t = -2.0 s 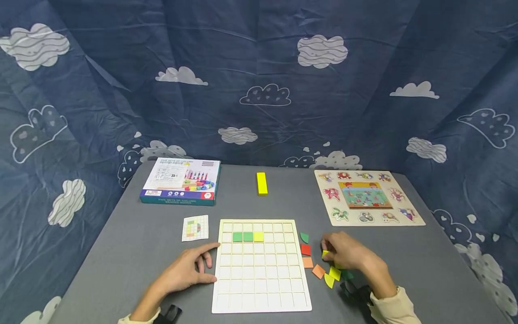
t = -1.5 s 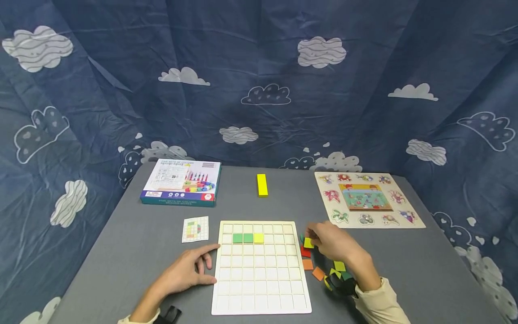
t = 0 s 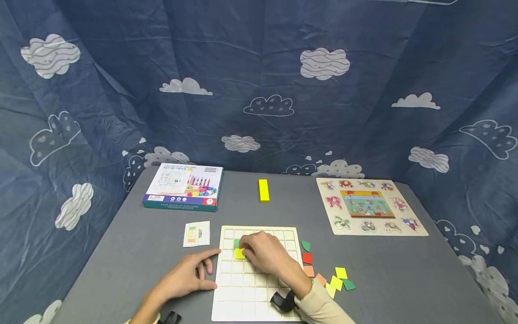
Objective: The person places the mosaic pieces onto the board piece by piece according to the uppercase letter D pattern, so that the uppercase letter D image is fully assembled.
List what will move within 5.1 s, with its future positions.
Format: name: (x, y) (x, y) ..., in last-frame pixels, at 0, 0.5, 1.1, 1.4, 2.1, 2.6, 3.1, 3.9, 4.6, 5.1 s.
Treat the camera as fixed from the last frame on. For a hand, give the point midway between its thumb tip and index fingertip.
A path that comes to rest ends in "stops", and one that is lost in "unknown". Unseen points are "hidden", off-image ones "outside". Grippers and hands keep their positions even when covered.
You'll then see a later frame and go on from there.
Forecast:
left hand: (229, 266) (229, 266) (229, 266) (229, 266) (229, 266) (229, 266) (228, 266) (227, 274) (228, 279) (229, 279)
right hand: (249, 248) (248, 250) (248, 255) (246, 258) (248, 254) (265, 252) (296, 254) (324, 261) (344, 272) (345, 270)

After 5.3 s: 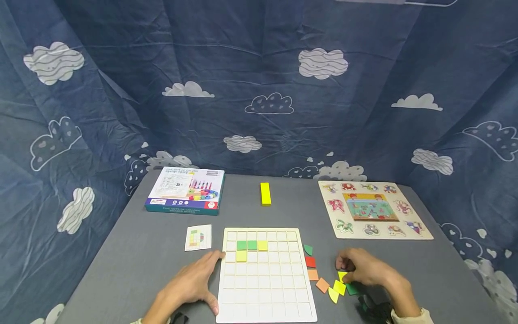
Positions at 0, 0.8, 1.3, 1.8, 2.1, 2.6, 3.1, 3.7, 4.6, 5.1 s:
yellow square mosaic tile: (343, 275) (344, 276) (340, 271) (324, 250) (305, 248) (279, 243) (260, 248) (246, 259) (242, 263) (242, 266)
right hand: (347, 274) (349, 276) (347, 272) (328, 253) (309, 245) (285, 239) (269, 244) (256, 255) (252, 260) (251, 268)

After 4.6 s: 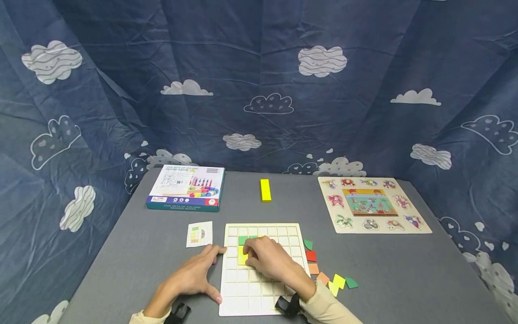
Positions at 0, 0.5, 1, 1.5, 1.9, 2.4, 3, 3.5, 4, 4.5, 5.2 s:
right hand: (253, 256) (253, 264) (256, 263) (258, 265) (255, 262) (258, 262) (290, 267) (318, 273) (336, 279) (342, 281) (345, 279)

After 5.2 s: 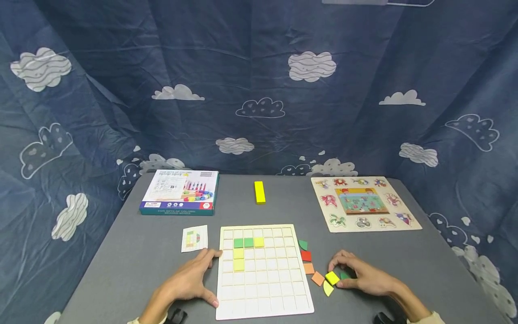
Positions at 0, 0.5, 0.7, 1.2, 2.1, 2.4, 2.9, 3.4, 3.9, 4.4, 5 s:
yellow square mosaic tile: (332, 278) (327, 271) (321, 270) (295, 263) (262, 264) (253, 262) (241, 279) stops
right hand: (339, 276) (334, 271) (327, 269) (302, 263) (271, 264) (261, 262) (250, 278) stops

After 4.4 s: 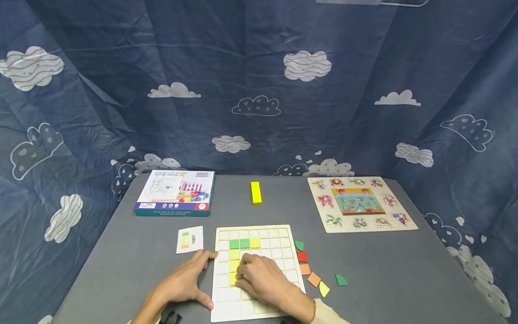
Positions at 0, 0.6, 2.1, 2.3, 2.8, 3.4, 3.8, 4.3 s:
orange square mosaic tile: (304, 269) (304, 269) hidden hidden (305, 268) (305, 268) (294, 265) (276, 263)
right hand: (244, 280) (245, 278) (297, 264) (302, 265) (307, 268) (309, 267) (297, 264) (280, 262)

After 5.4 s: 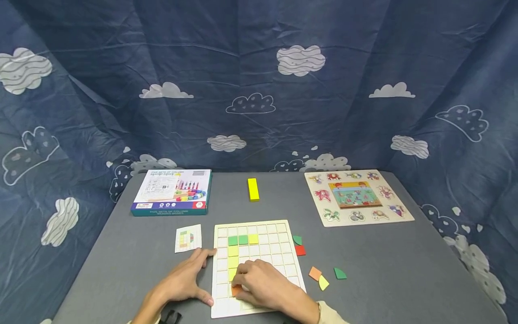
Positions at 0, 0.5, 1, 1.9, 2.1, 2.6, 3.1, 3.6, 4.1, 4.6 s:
right hand: (242, 289) (242, 290) (244, 292) (243, 289) (243, 287) (257, 279) (288, 270) (308, 265) (316, 269) (318, 272)

